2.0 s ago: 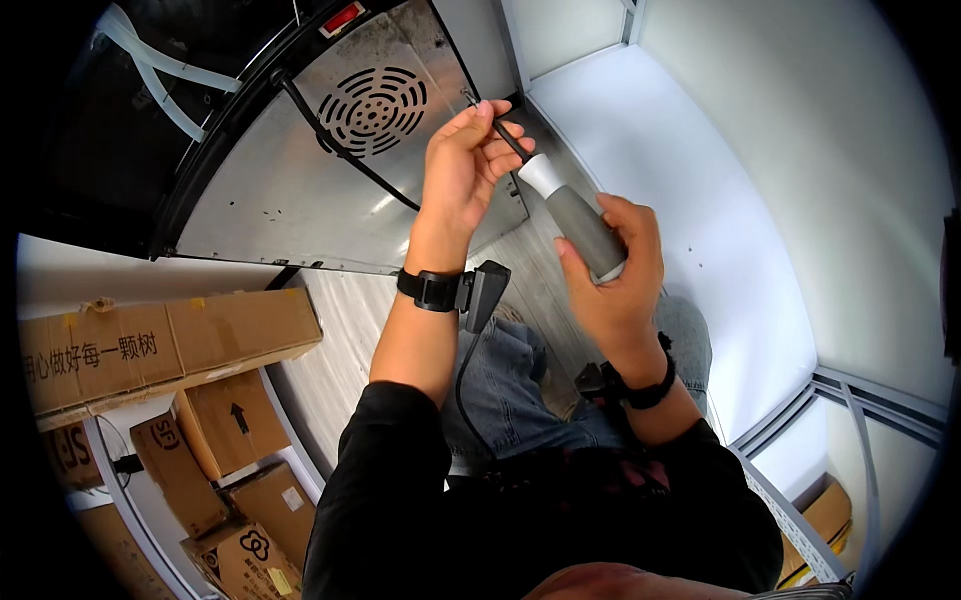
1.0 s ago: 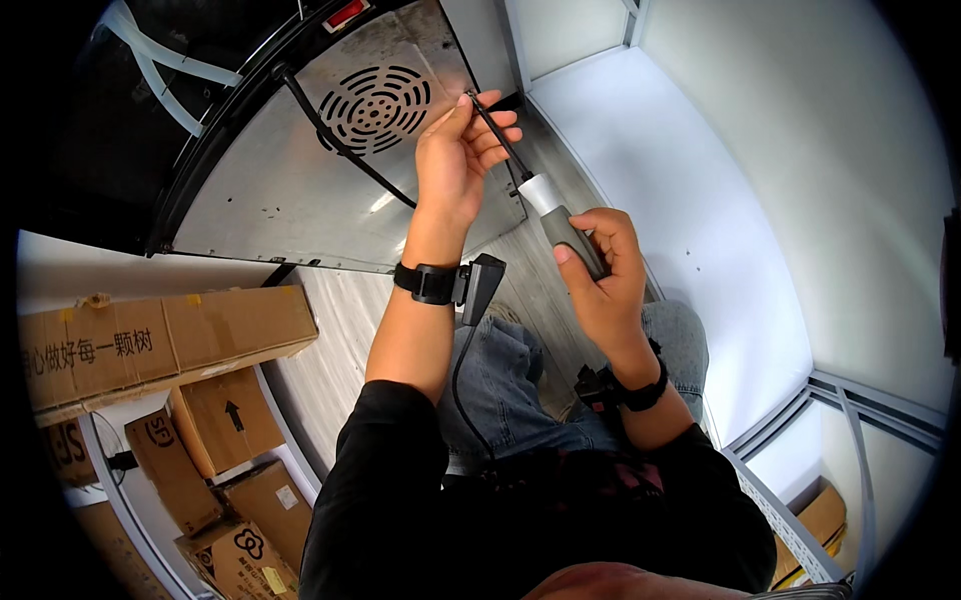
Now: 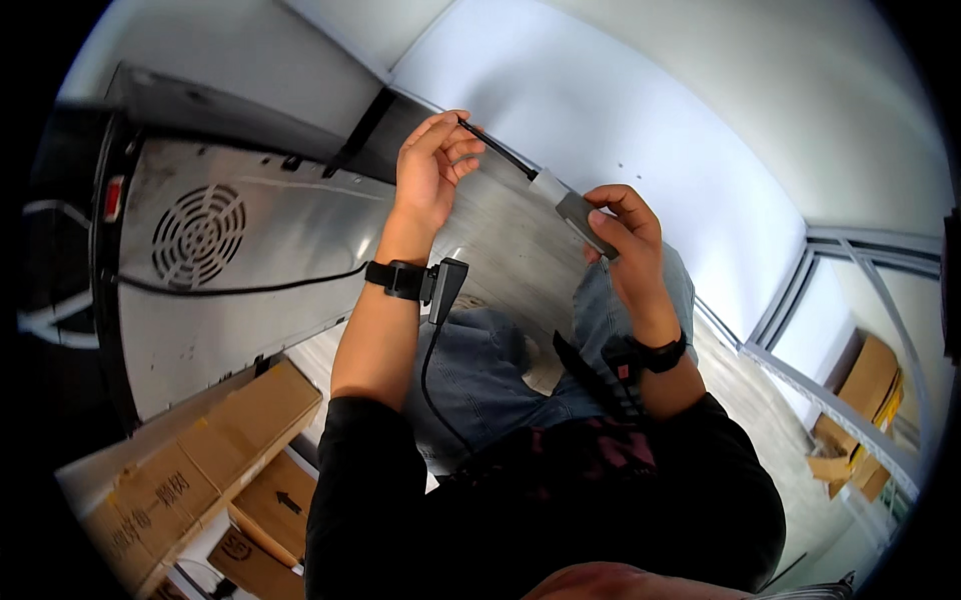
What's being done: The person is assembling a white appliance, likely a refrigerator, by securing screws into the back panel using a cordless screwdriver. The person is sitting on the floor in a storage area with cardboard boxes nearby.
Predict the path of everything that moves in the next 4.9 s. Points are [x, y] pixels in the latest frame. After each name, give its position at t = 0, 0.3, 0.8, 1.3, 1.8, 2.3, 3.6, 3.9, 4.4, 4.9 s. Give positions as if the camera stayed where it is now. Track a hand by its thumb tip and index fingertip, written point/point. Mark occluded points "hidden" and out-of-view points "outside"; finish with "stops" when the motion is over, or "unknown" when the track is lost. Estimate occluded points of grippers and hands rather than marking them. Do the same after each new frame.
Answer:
gray and white screwdriver: [551, 189] [615, 184] [621, 201] [641, 214] [638, 215] [641, 210] [452, 232] [447, 231] [448, 228] [451, 224]
small metal screw: [458, 118] [560, 117] [606, 151] [610, 159] [624, 162] [626, 171] stops
left hand: [448, 118]/[465, 115] [544, 113]/[552, 117] [586, 144]/[591, 148] [586, 154]/[584, 154] [595, 160]/[595, 154] [593, 162]/[595, 151] [362, 179]/[381, 160] [357, 177]/[378, 158] stops
right hand: [594, 212]/[589, 201] [647, 209]/[646, 198] [645, 220]/[643, 218] [656, 233]/[653, 233] [654, 233]/[651, 232] [659, 229]/[655, 229] [492, 254]/[489, 238] [488, 256]/[485, 239] [493, 250]/[488, 239] [502, 238]/[488, 236]

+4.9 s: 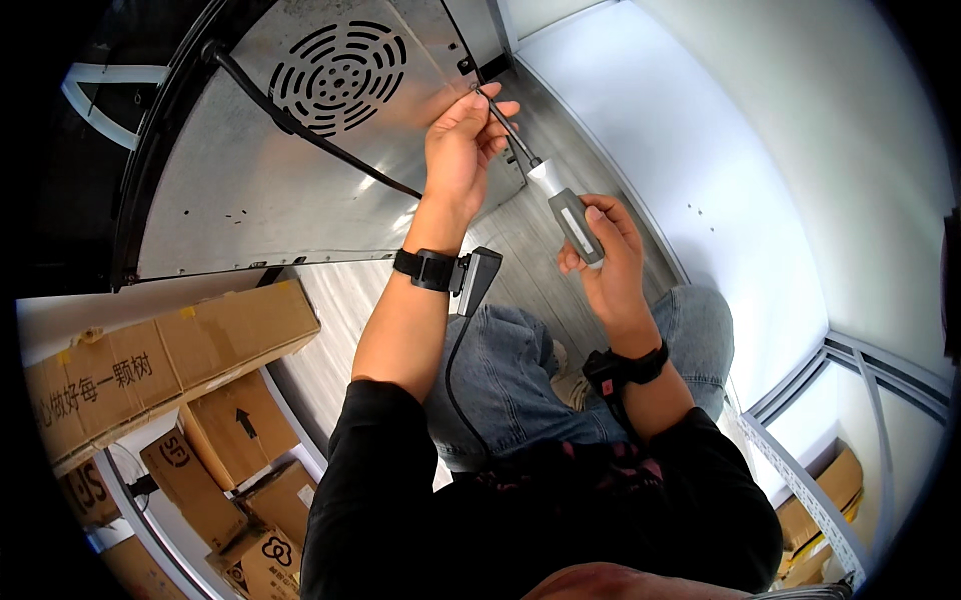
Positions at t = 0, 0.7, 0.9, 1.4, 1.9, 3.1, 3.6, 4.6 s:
right hand: [594, 209]/[579, 204] [598, 210]/[580, 205] [597, 206]/[577, 202] [568, 219]/[584, 202] [579, 227]/[563, 205] [583, 216]/[562, 200] [582, 212]/[562, 196] [573, 214]/[560, 192]

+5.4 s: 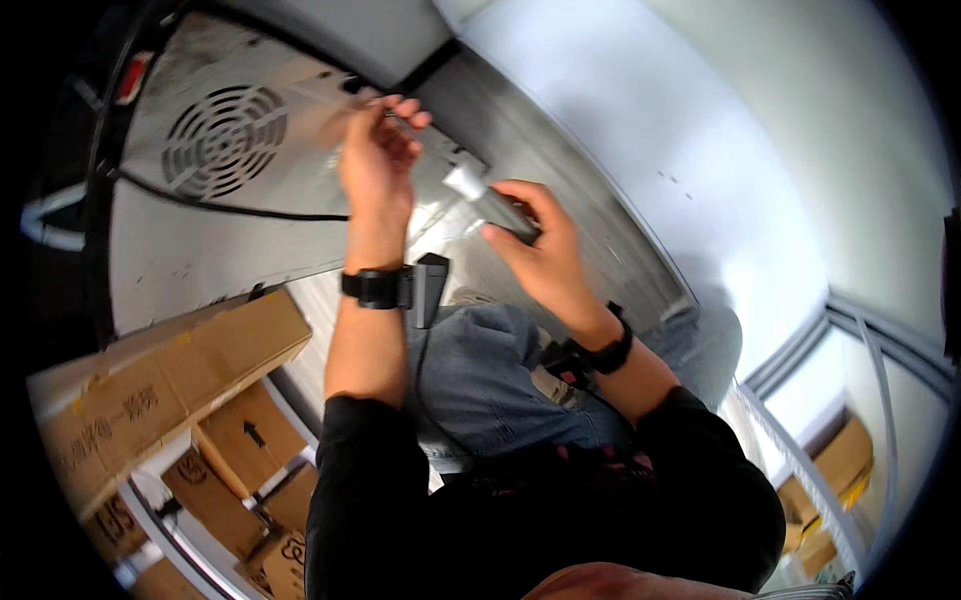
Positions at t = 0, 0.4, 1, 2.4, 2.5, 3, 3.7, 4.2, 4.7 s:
gray and white screwdriver: [467, 184] [472, 186] [567, 192] [663, 251] [662, 252] [664, 246] [585, 168] [382, 276] [280, 321]
small metal screw: [384, 93] [385, 93] [497, 86] [654, 180] [659, 184] [653, 188] hidden hidden hidden
left hand: [373, 106]/[394, 100] [379, 94]/[399, 87] [488, 81]/[510, 79] [653, 182]/[652, 180] [658, 186]/[658, 181] [649, 183]/[651, 179] [537, 98]/[556, 92] [253, 237]/[288, 221] [206, 253]/[224, 235]
right hand: [489, 228]/[499, 189] [493, 233]/[505, 197] [582, 236]/[586, 206] [658, 270]/[658, 267] [658, 271]/[657, 268] [661, 265]/[662, 262] [602, 209]/[606, 182] [442, 308]/[440, 261] [314, 368]/[316, 340]

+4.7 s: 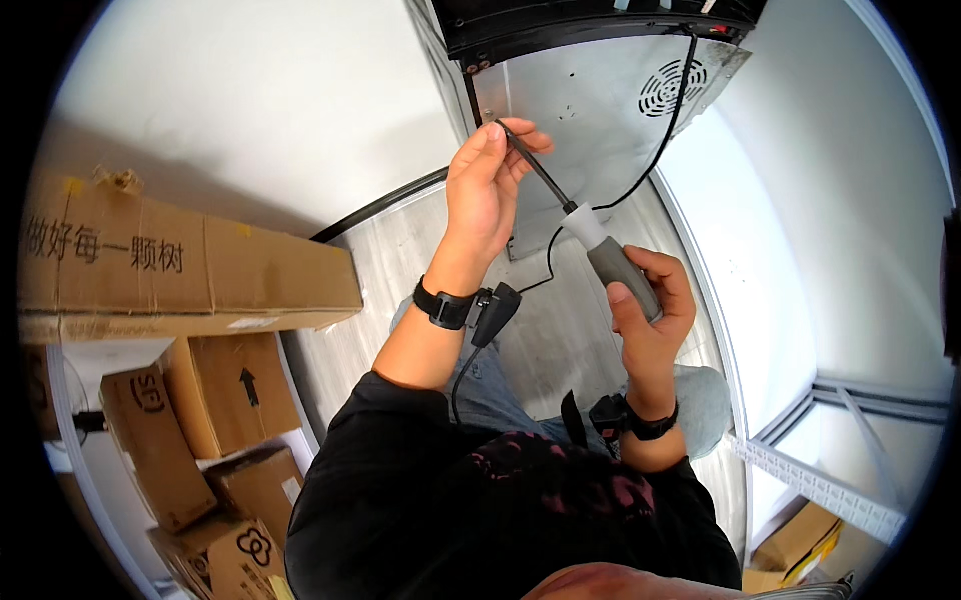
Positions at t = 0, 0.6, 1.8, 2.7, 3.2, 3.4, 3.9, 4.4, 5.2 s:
gray and white screwdriver: [586, 228] [577, 233] [576, 226] [578, 226] [575, 228] [580, 227] [578, 227] [567, 231] [652, 265]
small metal screw: hidden [498, 114] [500, 107] [501, 104] [502, 106] [501, 105] [503, 104] [502, 103] [569, 160]
left hand: [492, 126]/[528, 125] [496, 124]/[531, 127] [515, 122]/[545, 122] [527, 121]/[554, 122] [522, 123]/[545, 112] [508, 115]/[542, 106] [496, 109]/[534, 111] [517, 123]/[540, 113] [560, 153]/[585, 155]
right hand: [610, 285]/[628, 256] [607, 290]/[620, 266] [588, 313]/[641, 265] [585, 301]/[638, 260] [589, 296]/[616, 263] [603, 293]/[614, 272] [589, 294]/[633, 247] [591, 296]/[607, 254] [677, 314]/[685, 282]

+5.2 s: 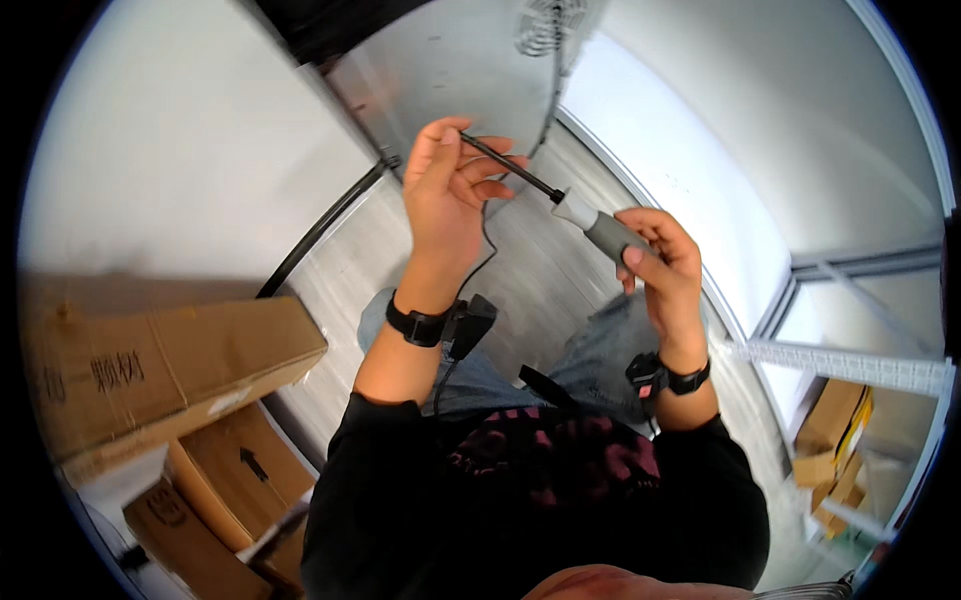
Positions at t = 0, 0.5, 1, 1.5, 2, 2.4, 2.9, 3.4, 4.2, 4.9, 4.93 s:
gray and white screwdriver: [578, 211] [695, 217] [685, 255] [683, 245] [657, 188] [642, 266] [612, 298] [609, 292] [617, 284] stops
small metal screw: [458, 135] [645, 168] [659, 183] [719, 242] stops
left hand: [444, 132]/[471, 125] [639, 165]/[643, 170] [654, 186]/[655, 184] [653, 186]/[654, 178] [586, 156]/[599, 159] [551, 200]/[571, 189] [550, 202]/[564, 176] [545, 201]/[561, 177] [569, 195]/[574, 173] [576, 195]/[583, 174] [577, 195]/[584, 175]
right hand: [623, 251]/[620, 216] [719, 231]/[708, 223] [703, 267]/[694, 263] [701, 258]/[693, 253] [685, 193]/[669, 186] [686, 303]/[663, 262] [644, 343]/[627, 303] [653, 330]/[622, 301] [630, 356]/[668, 309] [629, 355]/[631, 290] [628, 352]/[634, 289]

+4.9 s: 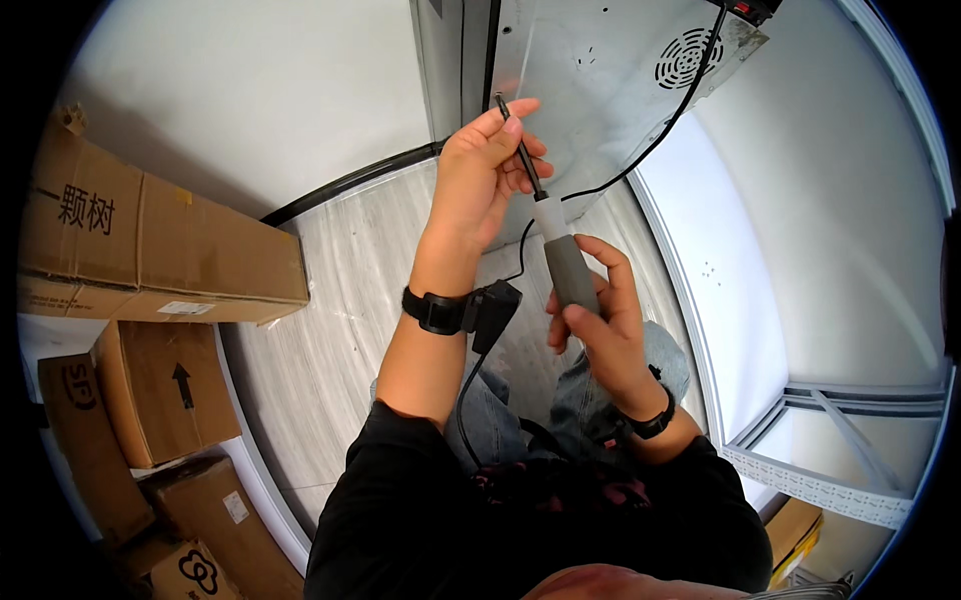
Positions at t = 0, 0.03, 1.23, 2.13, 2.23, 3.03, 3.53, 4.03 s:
gray and white screwdriver: [551, 220] [552, 221] [541, 228] [681, 252] [707, 268] [713, 345] [717, 319] [722, 308]
small metal screw: [499, 96] [499, 96] [499, 96] [630, 160] [667, 189] [692, 264] [693, 266] hidden
left hand: [520, 114]/[536, 106] [522, 115]/[537, 107] [517, 130]/[518, 111] [622, 153]/[634, 158] [659, 182]/[663, 186] [687, 263]/[686, 261] [672, 258]/[669, 259] [640, 273]/[645, 262]
right hand: [565, 311]/[579, 242] [565, 308]/[582, 239] [551, 299]/[541, 250] [710, 296]/[690, 263] [731, 303]/[717, 278] [720, 363]/[715, 356] [726, 339]/[721, 330] [754, 322]/[736, 304]

